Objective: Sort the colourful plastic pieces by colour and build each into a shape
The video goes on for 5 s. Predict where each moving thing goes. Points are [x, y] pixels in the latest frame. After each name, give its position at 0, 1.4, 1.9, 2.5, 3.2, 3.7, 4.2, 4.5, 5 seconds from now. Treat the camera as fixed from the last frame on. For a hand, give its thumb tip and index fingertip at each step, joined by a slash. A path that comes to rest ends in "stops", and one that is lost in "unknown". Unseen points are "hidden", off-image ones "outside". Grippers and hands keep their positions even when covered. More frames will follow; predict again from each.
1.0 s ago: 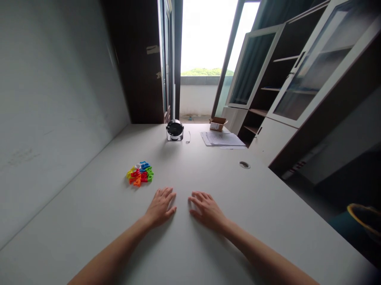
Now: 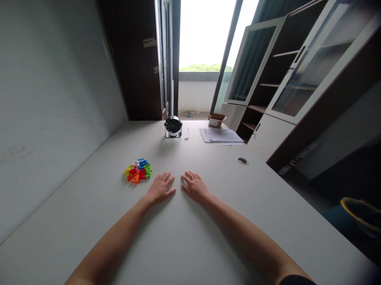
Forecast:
left hand: [175, 190]/[175, 178] [174, 183]/[172, 172] [173, 182]/[172, 172] [172, 183]/[172, 172] [173, 186]/[171, 173] [172, 188]/[170, 174] [173, 190]/[172, 174] stops
right hand: [183, 185]/[182, 176] [176, 180]/[177, 170] [176, 180]/[176, 172] [175, 181]/[174, 174] [174, 186]/[174, 174] unknown

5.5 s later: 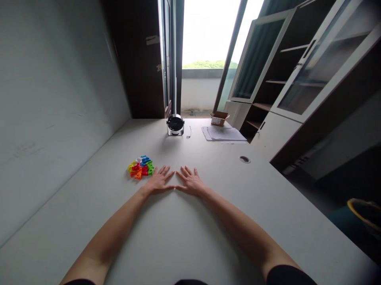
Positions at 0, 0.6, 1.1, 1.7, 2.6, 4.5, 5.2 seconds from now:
pile of colourful plastic pieces: [141, 167] [141, 167] [141, 167] [141, 167] [141, 167] [145, 168] [162, 176]

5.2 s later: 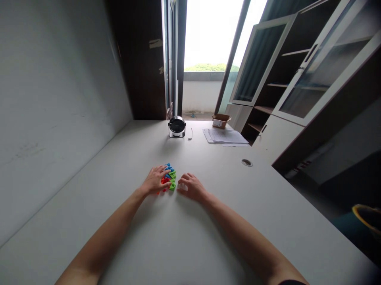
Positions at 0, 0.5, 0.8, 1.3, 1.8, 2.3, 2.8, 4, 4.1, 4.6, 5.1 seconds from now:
blue plastic piece: hidden hidden hidden [175, 166] [191, 163] [195, 163] [197, 163] [194, 161] stops
green plastic piece: hidden hidden hidden hidden [176, 172] [176, 173] [180, 176] [180, 175] [180, 175] [180, 179] [179, 179]
left hand: [171, 184]/[171, 172] [169, 179]/[171, 171] [175, 183]/[172, 169] [172, 175]/[173, 170] [179, 185]/[179, 175] [173, 180]/[178, 175] [175, 183]/[181, 179] [175, 184]/[182, 178] [175, 184]/[182, 178] [176, 183]/[180, 182] [177, 181]/[177, 181]
right hand: [178, 190]/[178, 185] [180, 179]/[178, 174] [178, 172]/[175, 166] [179, 172]/[176, 168] [191, 168]/[189, 163] [197, 165]/[196, 164] [199, 163]/[198, 163] [192, 167]/[192, 163] [192, 167]/[191, 163] [192, 167]/[191, 162] [182, 169]/[179, 170]

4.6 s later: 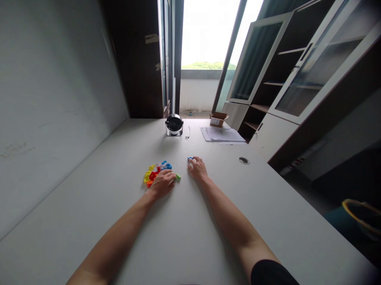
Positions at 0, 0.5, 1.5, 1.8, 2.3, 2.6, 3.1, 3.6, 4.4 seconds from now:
left hand: [173, 182]/[178, 180] [174, 179]/[174, 179] [171, 175]/[172, 178] [173, 177]/[174, 178] [173, 178]/[176, 178] [171, 176]/[174, 177] [172, 177]/[175, 174] [172, 174]/[174, 175] [171, 174]/[171, 179]
right hand: [190, 165]/[189, 160] [179, 167]/[176, 169] [177, 178]/[175, 178] [180, 175]/[180, 175] [180, 175]/[181, 176] [179, 175]/[177, 171] [179, 175]/[176, 176] [176, 178]/[176, 175] [177, 176]/[174, 171]

